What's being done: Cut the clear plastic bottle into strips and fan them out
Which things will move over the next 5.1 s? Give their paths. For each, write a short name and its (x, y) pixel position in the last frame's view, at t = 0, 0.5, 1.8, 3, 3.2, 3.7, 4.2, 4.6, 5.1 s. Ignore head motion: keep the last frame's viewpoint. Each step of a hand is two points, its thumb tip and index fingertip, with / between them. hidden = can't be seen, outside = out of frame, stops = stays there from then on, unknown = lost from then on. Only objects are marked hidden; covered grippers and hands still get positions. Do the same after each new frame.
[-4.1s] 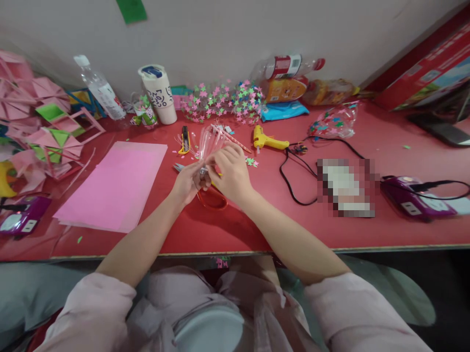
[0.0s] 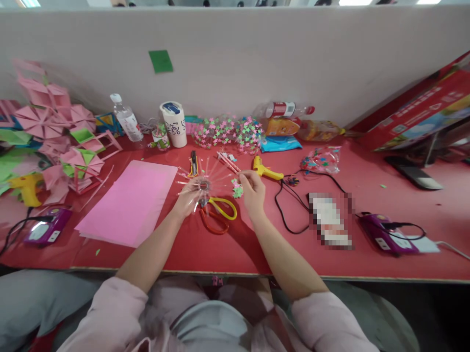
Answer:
clear plastic bottle top cut into strips: (203, 184) (205, 166) (201, 174) (204, 173) (200, 172) (195, 171) stops
left hand: (209, 191)/(204, 181) (211, 173)/(204, 168) (209, 177)/(200, 171) (210, 178)/(204, 173) (210, 177)/(202, 173) (202, 175)/(195, 171) stops
right hand: (241, 175)/(238, 178) (227, 157)/(226, 163) (214, 179)/(207, 159) (222, 167)/(219, 170) (211, 176)/(207, 179) (200, 177)/(200, 178) (205, 170)/(201, 167) (204, 176)/(201, 176) (202, 179)/(201, 182)

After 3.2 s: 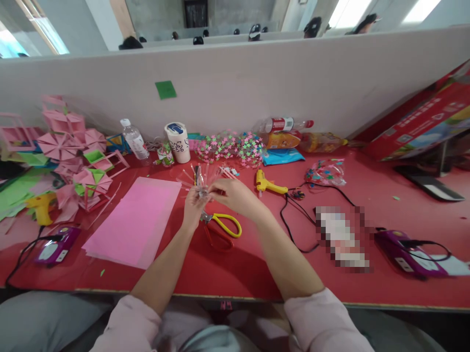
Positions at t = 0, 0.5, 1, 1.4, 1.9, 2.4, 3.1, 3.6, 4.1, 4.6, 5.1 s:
right hand: (212, 194)/(209, 197) (202, 194)/(202, 195) (207, 187)/(203, 185) (206, 193)/(203, 193) (204, 196)/(203, 199) (210, 196)/(207, 194) (218, 190)/(215, 194) (218, 187)/(214, 190) (218, 184)/(214, 183) (217, 192)/(217, 192) (209, 194)/(208, 196)

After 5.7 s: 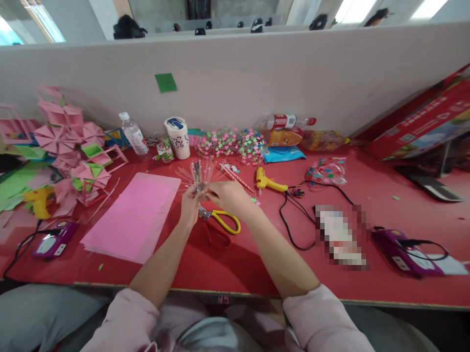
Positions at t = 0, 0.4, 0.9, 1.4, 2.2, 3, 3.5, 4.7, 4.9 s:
right hand: (207, 192)/(208, 195) (212, 190)/(209, 193) (213, 192)/(209, 192) (212, 193)/(208, 192) (205, 201)/(205, 204) (232, 178)/(228, 183) (222, 179)/(214, 175) (213, 189)/(212, 193) (211, 190)/(210, 193)

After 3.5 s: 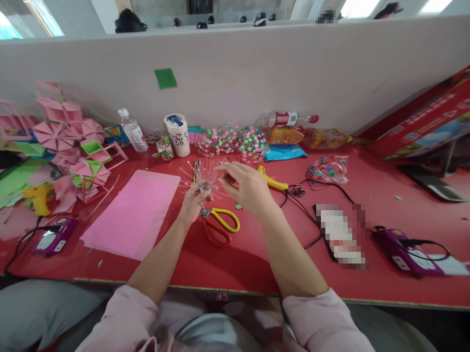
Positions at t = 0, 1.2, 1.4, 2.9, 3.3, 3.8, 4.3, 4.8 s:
right hand: (221, 177)/(214, 172) (213, 187)/(211, 191) (210, 188)/(210, 191) (227, 180)/(223, 184) (226, 173)/(219, 173) (216, 182)/(217, 185) (210, 188)/(210, 193) (209, 189)/(212, 194)

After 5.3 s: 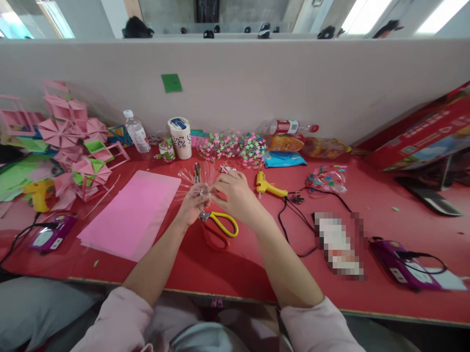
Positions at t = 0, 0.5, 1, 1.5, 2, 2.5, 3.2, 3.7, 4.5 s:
right hand: (210, 194)/(211, 196) (231, 177)/(227, 182) (221, 183)/(218, 186) (213, 193)/(212, 197) (210, 197)/(212, 202) (211, 195)/(211, 198) (223, 194)/(221, 196) (215, 197)/(214, 203) (211, 199)/(209, 200)

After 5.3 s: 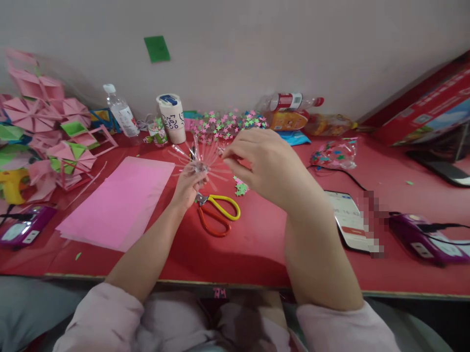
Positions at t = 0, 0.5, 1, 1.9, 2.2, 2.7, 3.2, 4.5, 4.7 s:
clear plastic bottle top cut into strips: (201, 165) (205, 169) (209, 176) (217, 181) (218, 181) (217, 182) (214, 179) (204, 175) (204, 175)
left hand: (207, 172)/(201, 165) (212, 176)/(207, 166) (215, 184)/(210, 174) (217, 188)/(218, 181) (217, 189)/(218, 182) (217, 191)/(217, 182) (218, 189)/(216, 181) (212, 182)/(208, 172) (212, 181)/(207, 171)
right hand: (225, 155)/(224, 167) (225, 181)/(220, 185) (226, 184)/(223, 189) (244, 176)/(240, 163) (238, 178)/(238, 160) (231, 186)/(230, 188) (222, 188)/(219, 192) (240, 186)/(228, 182) (245, 180)/(235, 178)

